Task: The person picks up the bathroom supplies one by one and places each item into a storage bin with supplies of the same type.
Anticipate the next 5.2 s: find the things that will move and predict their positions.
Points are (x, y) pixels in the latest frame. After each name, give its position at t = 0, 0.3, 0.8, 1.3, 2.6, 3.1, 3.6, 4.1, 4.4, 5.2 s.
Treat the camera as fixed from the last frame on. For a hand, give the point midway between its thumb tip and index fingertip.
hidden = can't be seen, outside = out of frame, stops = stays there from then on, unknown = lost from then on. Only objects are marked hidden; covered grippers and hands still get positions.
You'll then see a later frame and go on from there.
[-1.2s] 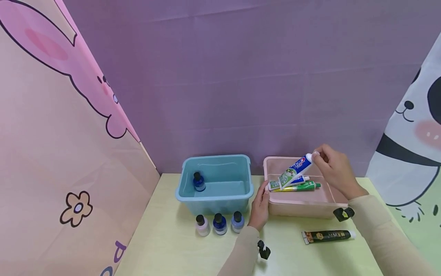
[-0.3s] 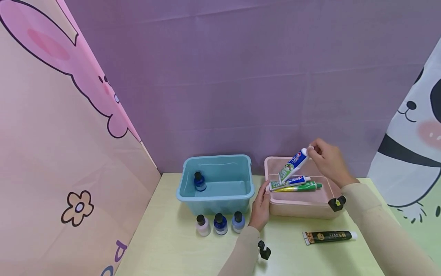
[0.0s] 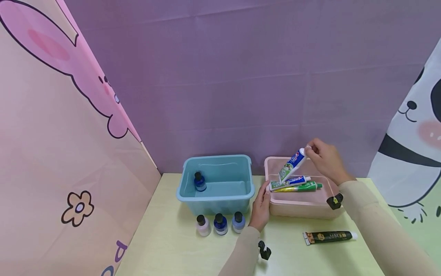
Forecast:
blue, green and white toothpaste tube: (292, 166) (290, 166) (288, 167) (285, 168) (279, 173) (278, 174) (279, 174) (281, 174) (283, 174) (286, 176)
right hand: (298, 149) (295, 150) (291, 152) (287, 153) (279, 159) (278, 160) (281, 161) (285, 163) (287, 164) (295, 171)

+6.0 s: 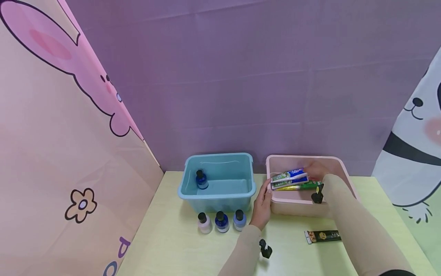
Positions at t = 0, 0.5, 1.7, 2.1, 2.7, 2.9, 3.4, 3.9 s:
right hand: (297, 172) (297, 167) (343, 188) (353, 208) unknown

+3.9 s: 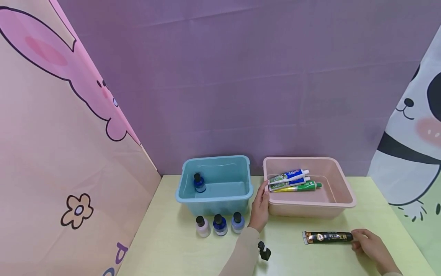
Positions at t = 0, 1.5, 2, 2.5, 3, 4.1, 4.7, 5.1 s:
black toothpaste tube: (329, 237) (326, 238) (327, 237) (329, 236) (331, 232) (333, 226) (332, 224) (332, 221)
right hand: (343, 230) (338, 232) (338, 231) (340, 228) (340, 224) (343, 217) (343, 214) (342, 210)

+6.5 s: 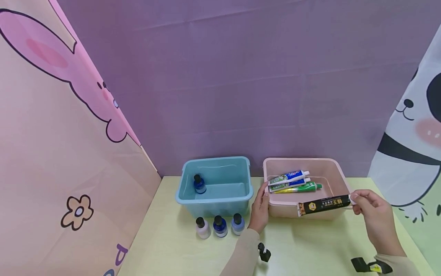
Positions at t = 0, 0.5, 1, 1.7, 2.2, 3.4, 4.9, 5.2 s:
black toothpaste tube: (326, 204) (322, 197) (321, 194) (317, 190) (314, 183) (306, 169) (294, 164) (291, 166)
right hand: (340, 193) (337, 186) (335, 183) (330, 178) (327, 173) (316, 158) (300, 152) (297, 154)

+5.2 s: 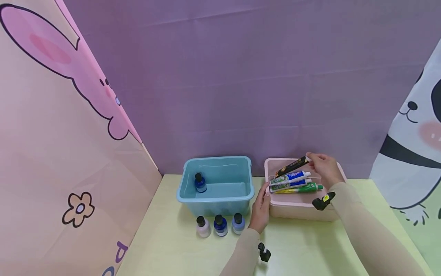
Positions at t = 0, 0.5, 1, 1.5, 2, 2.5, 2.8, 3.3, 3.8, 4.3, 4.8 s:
black toothpaste tube: (292, 166) (289, 170) (287, 172) (285, 173) (285, 173) stops
right hand: (299, 155) (294, 161) (293, 164) (290, 165) (289, 164) (291, 166) (293, 166) (297, 168) (297, 168) (297, 170) (301, 176)

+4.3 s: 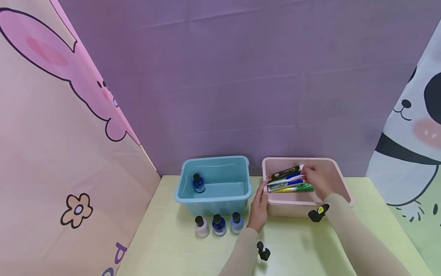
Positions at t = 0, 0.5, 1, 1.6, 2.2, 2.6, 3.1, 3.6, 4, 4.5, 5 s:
left hand: (259, 184) (259, 184) (258, 186) (256, 200) (228, 202) (204, 200) (185, 203) (185, 208) (189, 211) (193, 215) (195, 217)
right hand: (294, 169) (298, 175) (297, 183) (292, 188) (269, 187) (255, 184) (245, 186) (240, 184) stops

